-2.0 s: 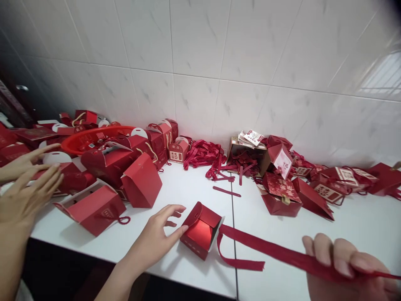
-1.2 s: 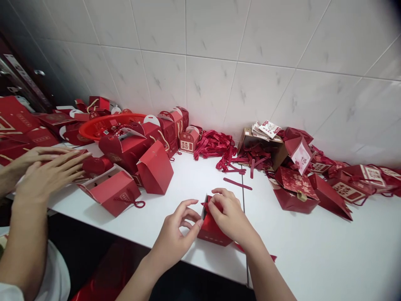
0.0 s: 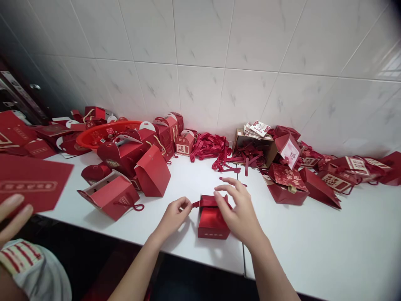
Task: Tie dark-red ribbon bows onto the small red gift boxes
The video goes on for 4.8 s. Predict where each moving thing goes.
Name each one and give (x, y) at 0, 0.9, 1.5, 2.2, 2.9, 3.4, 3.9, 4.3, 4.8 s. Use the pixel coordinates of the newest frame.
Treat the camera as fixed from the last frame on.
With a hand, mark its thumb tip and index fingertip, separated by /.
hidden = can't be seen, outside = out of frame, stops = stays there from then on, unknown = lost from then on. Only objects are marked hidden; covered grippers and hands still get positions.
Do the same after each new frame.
dark-red ribbon: (207, 202) (214, 205) (215, 202) (216, 205) (225, 169) (222, 187) (219, 181) (213, 209) (213, 207)
left hand: (191, 204)/(189, 212) (188, 199)/(190, 191) (166, 193)/(169, 198) (191, 150)/(190, 167) (226, 170)/(212, 161) (218, 183)/(221, 169) (199, 182)/(199, 169) (164, 213)/(172, 213) (203, 204)/(199, 200)
right hand: (217, 195)/(215, 196) (258, 207)/(250, 203) (274, 200)/(270, 198) (261, 161)/(257, 162) (227, 174)/(223, 171) (234, 180)/(224, 184) (250, 191)/(242, 181) (276, 220)/(273, 221) (227, 205)/(226, 195)

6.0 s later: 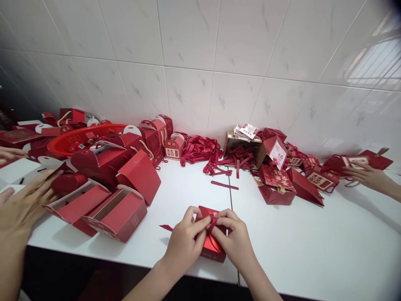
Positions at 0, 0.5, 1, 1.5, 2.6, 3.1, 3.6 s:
small shiny red gift box: (212, 236) (214, 243) (212, 238) (215, 236) (322, 176) hidden hidden
dark-red ribbon: (212, 222) (218, 226) (212, 229) (215, 228) (344, 174) hidden hidden
small red gift box with gold characters: (117, 214) (117, 214) (117, 214) (117, 214) (117, 214) (117, 214) (132, 218)
left hand: (201, 225)/(213, 222) (210, 230)/(219, 236) (195, 230)/(198, 233) (204, 228)/(202, 234) (189, 224)/(184, 204) unknown
right hand: (213, 225)/(209, 230) (222, 238)/(221, 237) (230, 230)/(229, 230) (236, 224)/(231, 220) (319, 192)/(354, 188) (234, 242)/(232, 221) (233, 243)/(232, 226)

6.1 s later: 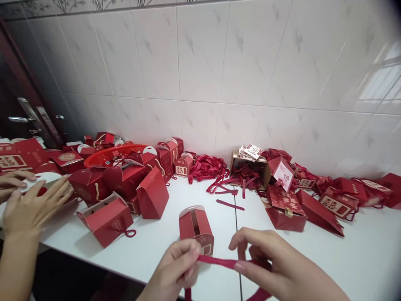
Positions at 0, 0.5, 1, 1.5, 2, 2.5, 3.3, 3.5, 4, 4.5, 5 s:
small red gift box with gold characters: (196, 232) (196, 232) (196, 232) (205, 231) (210, 231) (210, 230) (210, 230) (209, 230) (207, 231) stops
dark-red ribbon: (219, 263) outside (280, 288) (235, 269) (227, 274) (228, 271) (227, 270) (226, 269) (222, 258) (223, 237) (217, 237)
left hand: (199, 247)/(186, 277) (197, 297)/outside (173, 300)/outside (194, 229)/(204, 228) (204, 232)/(215, 229) (204, 234)/(215, 230) (204, 234)/(216, 228) (208, 235)/(219, 223) (211, 223)/(218, 222) (201, 211)/(192, 196) (206, 216)/(198, 201)
right hand: (238, 267)/(233, 257) outside (294, 239)/(295, 235) (241, 245)/(242, 262) (233, 246)/(232, 262) (234, 247)/(232, 263) (230, 245)/(229, 262) (225, 240)/(226, 256) (220, 229)/(222, 216) (245, 230)/(242, 231) (224, 215)/(222, 218)

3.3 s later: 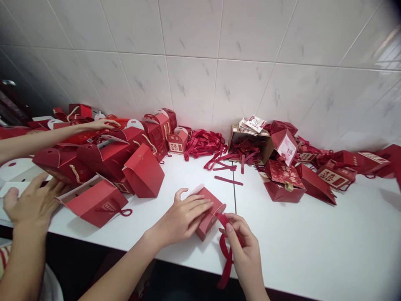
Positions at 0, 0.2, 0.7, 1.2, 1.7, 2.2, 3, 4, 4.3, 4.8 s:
small red gift box with gold characters: (207, 212) (207, 213) (205, 215) (202, 214) (203, 215) (204, 222) (204, 221) (203, 221) (207, 218) (207, 218)
dark-red ribbon: (226, 247) (225, 245) (221, 236) (222, 218) (215, 217) (221, 232) (223, 241) (210, 211) (209, 208) (211, 210)
left hand: (201, 214)/(214, 207) (206, 215)/(217, 202) (209, 204)/(216, 201) (197, 191)/(186, 175) (203, 195)/(193, 180) (194, 199)/(190, 188) (195, 203)/(188, 189) (172, 204)/(177, 205) (174, 205)/(173, 198) (204, 202)/(202, 203)
right hand: (229, 224)/(228, 239) (224, 219)/(225, 234) (218, 209)/(221, 195) (249, 212)/(245, 213) (224, 196)/(221, 198) (203, 197)/(206, 204) (200, 199)/(207, 209) (228, 207)/(222, 198) (230, 215)/(229, 210) (219, 209)/(222, 206)

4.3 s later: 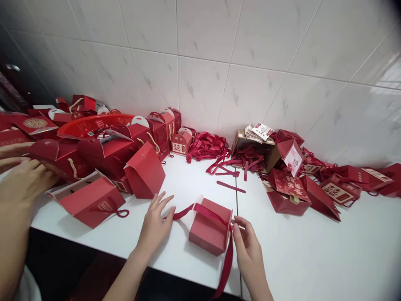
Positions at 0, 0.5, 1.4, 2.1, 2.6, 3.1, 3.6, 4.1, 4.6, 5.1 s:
small red gift box with gold characters: (210, 226) (210, 227) (211, 227) (213, 226) (221, 235) (216, 244) (217, 242) (222, 244) (217, 238) (217, 238)
dark-red ribbon: (212, 215) (215, 218) (215, 217) (218, 215) (229, 222) (223, 228) (225, 227) (230, 228) (238, 184) (222, 204)
left hand: (174, 208)/(174, 200) (209, 209)/(206, 210) (183, 228)/(193, 227) (175, 185)/(176, 184) (207, 174)/(209, 169) (215, 168)/(216, 167) (210, 165)/(211, 162) (218, 164)/(222, 165) (240, 187)/(224, 160) (223, 190)/(226, 171)
right hand: (235, 226)/(234, 219) (224, 218)/(227, 214) (245, 234)/(247, 248) (281, 223)/(272, 216) (289, 185)/(280, 176) (284, 171)/(281, 168) (275, 175)/(276, 170) (290, 171)/(286, 170) (242, 188)/(230, 182) (241, 203)/(221, 204)

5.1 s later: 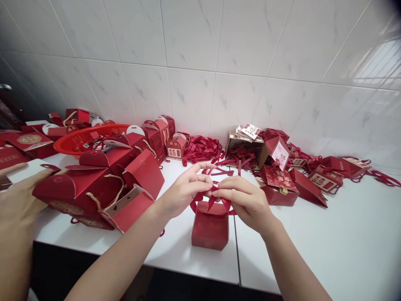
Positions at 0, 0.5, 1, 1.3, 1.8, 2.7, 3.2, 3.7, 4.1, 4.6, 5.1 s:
small red gift box with gold characters: (211, 226) (211, 226) (213, 225) (214, 225) (211, 225) (213, 224) (213, 234) (215, 237) (215, 240) (217, 232) (218, 230)
dark-red ribbon: (212, 196) (215, 195) (213, 215) (214, 215) (211, 216) (213, 218) (214, 222) stops
left hand: (213, 184)/(215, 168) (183, 189)/(185, 192) (166, 224)/(174, 227) (193, 214)/(197, 209) (202, 217)/(207, 209) (201, 215)/(193, 208) (208, 224)/(212, 232) (206, 228)/(219, 225) (212, 228)/(224, 230) (198, 221)/(203, 224) (198, 216)/(196, 225)
right hand: (228, 194)/(211, 196) (256, 203)/(250, 196) (263, 227)/(263, 224) (243, 214)/(236, 203) (218, 228)/(219, 202) (234, 222)/(235, 219) (227, 223)/(223, 232) (218, 230)/(217, 234) (227, 234)/(228, 231) (235, 227)/(236, 228) (239, 224)/(239, 219)

